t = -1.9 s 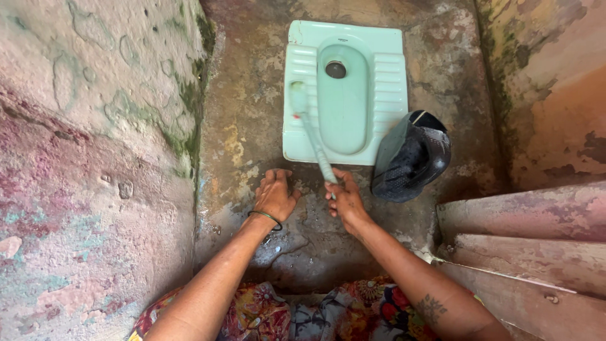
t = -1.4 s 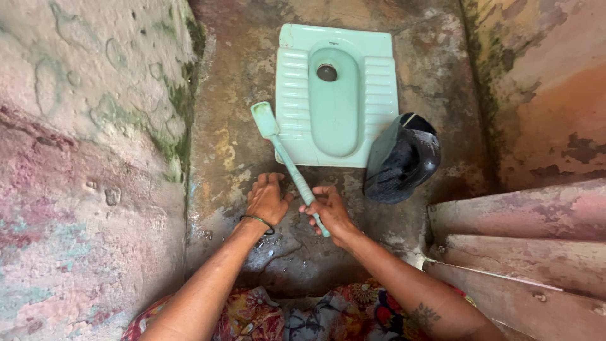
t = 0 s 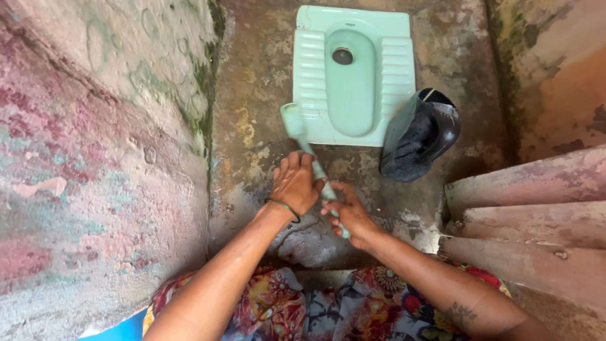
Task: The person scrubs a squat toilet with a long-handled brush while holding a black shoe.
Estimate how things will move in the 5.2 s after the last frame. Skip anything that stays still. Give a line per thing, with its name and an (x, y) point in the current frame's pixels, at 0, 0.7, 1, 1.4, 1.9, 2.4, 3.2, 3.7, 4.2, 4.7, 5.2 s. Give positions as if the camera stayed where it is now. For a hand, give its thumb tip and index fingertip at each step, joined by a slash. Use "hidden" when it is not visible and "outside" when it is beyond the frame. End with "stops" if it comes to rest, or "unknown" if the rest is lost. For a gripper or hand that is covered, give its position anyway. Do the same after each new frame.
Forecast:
mint green long-handled toilet brush: (313, 166) (329, 160) (316, 170) (325, 163) (339, 159) (327, 151) (331, 143) (338, 132) (333, 128) (317, 126) (315, 117)
left hand: (320, 181)/(311, 157) (310, 186)/(300, 161) (310, 186)/(300, 161) (297, 185)/(285, 160) (293, 185)/(283, 162) stops
right hand: (326, 204)/(330, 186) (331, 191)/(336, 179) (323, 208)/(327, 193) (326, 203)/(333, 188) (334, 197)/(342, 183) (331, 189)/(337, 173) (332, 179)/(337, 165) (340, 168)/(344, 154) (341, 163)/(341, 156) (340, 166)/(340, 157) (341, 159)/(339, 151)

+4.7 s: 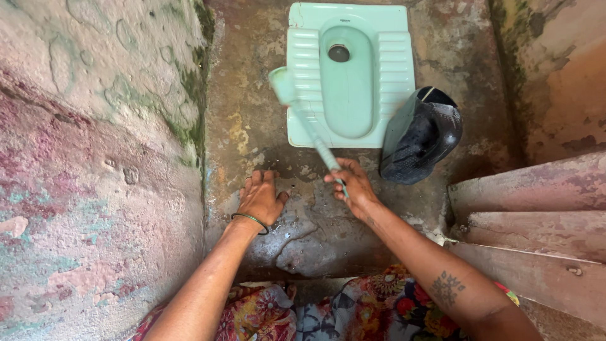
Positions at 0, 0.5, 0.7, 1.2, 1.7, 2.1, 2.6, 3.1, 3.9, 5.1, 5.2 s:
mint green long-handled toilet brush: (312, 132) (309, 123) (332, 120) (336, 126) (332, 128) (307, 134) (334, 134) (308, 135) (325, 130) (317, 143) (302, 147)
right hand: (335, 173)/(335, 162) (336, 166)/(334, 157) (344, 163)/(345, 155) (340, 168)/(344, 157) (335, 177)/(338, 163) (326, 185)/(326, 169) (334, 179)/(338, 167) (328, 186)/(328, 170) (334, 177)/(337, 164) (325, 191)/(326, 185) (319, 196)/(320, 189)

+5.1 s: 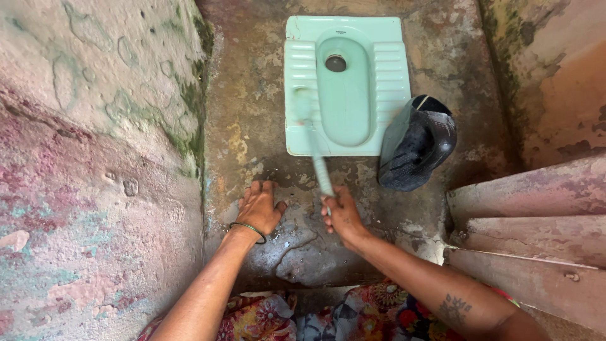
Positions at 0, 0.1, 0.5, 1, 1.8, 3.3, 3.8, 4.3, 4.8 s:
mint green long-handled toilet brush: (315, 151) (301, 155) (321, 154) (335, 162) (306, 163) (324, 159) (310, 163) (303, 163) (303, 162)
right hand: (324, 198)/(326, 192) (318, 203)/(320, 196) (325, 202)/(329, 194) (328, 205)/(332, 205) (313, 218)/(319, 211) (323, 210)/(328, 207) (318, 215)/(321, 210) stops

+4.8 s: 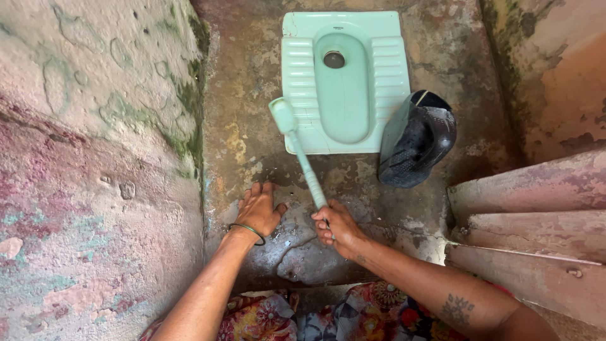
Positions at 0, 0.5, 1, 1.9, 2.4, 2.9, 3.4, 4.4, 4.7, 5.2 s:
mint green long-handled toilet brush: (303, 161) (324, 154) (327, 145) (307, 152) (316, 150) (329, 147) (324, 147) (299, 155) (330, 147) (316, 150)
right hand: (316, 216)/(321, 210) (323, 204)/(330, 200) (328, 192)/(333, 190) (320, 199)/(327, 196) (323, 198)/(330, 194) (326, 196)/(333, 191) (326, 196)/(332, 192) (317, 205)/(322, 200) (327, 196)/(334, 192) (322, 197)/(327, 193)

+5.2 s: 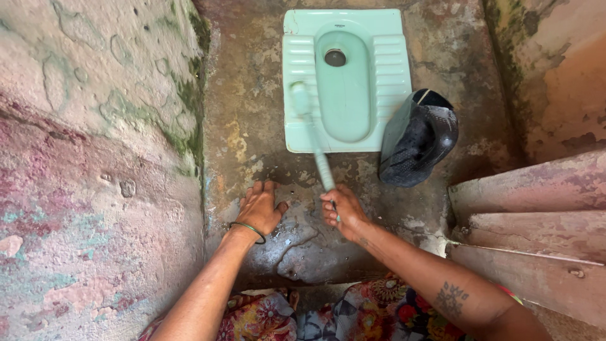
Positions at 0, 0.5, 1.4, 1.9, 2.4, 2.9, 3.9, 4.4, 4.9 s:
mint green long-handled toilet brush: (317, 149) (302, 162) (326, 162) (320, 157) (313, 157) (303, 159) (318, 141) (335, 136) (304, 133)
right hand: (323, 197)/(328, 193) (313, 216)/(318, 210) (319, 216)/(325, 212) (318, 212)/(323, 206) (318, 209)/(323, 206) (315, 212)/(317, 207) (323, 191)/(331, 186) (339, 178)/(339, 174) (334, 176)/(331, 168)

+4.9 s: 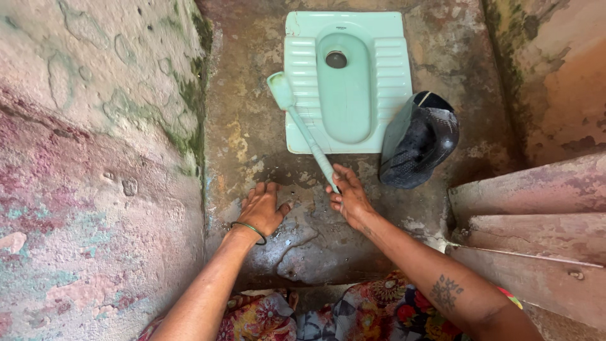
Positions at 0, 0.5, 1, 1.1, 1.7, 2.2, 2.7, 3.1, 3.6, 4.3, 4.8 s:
mint green long-handled toilet brush: (306, 134) (299, 135) (313, 134) (301, 137) (305, 134) (325, 129) (325, 130) (304, 137) (307, 140) (276, 146) (274, 135)
left hand: (289, 206)/(276, 186) (288, 208)/(277, 187) (290, 208)/(277, 187) (289, 208)/(278, 187) (289, 209)/(276, 188) (289, 209)/(278, 189) (290, 210)/(278, 190) (288, 211)/(278, 190) (294, 198)/(281, 183) (273, 182)/(274, 178) (270, 165)/(265, 156)
right hand: (336, 176)/(332, 168) (332, 175)/(326, 166) (331, 179)/(331, 166) (327, 180)/(327, 168) (329, 177)/(329, 166) (336, 173)/(338, 164) (338, 173)/(340, 163) (330, 179)/(330, 168) (325, 179)/(325, 172) (334, 181)/(333, 161) (401, 148)/(427, 116)

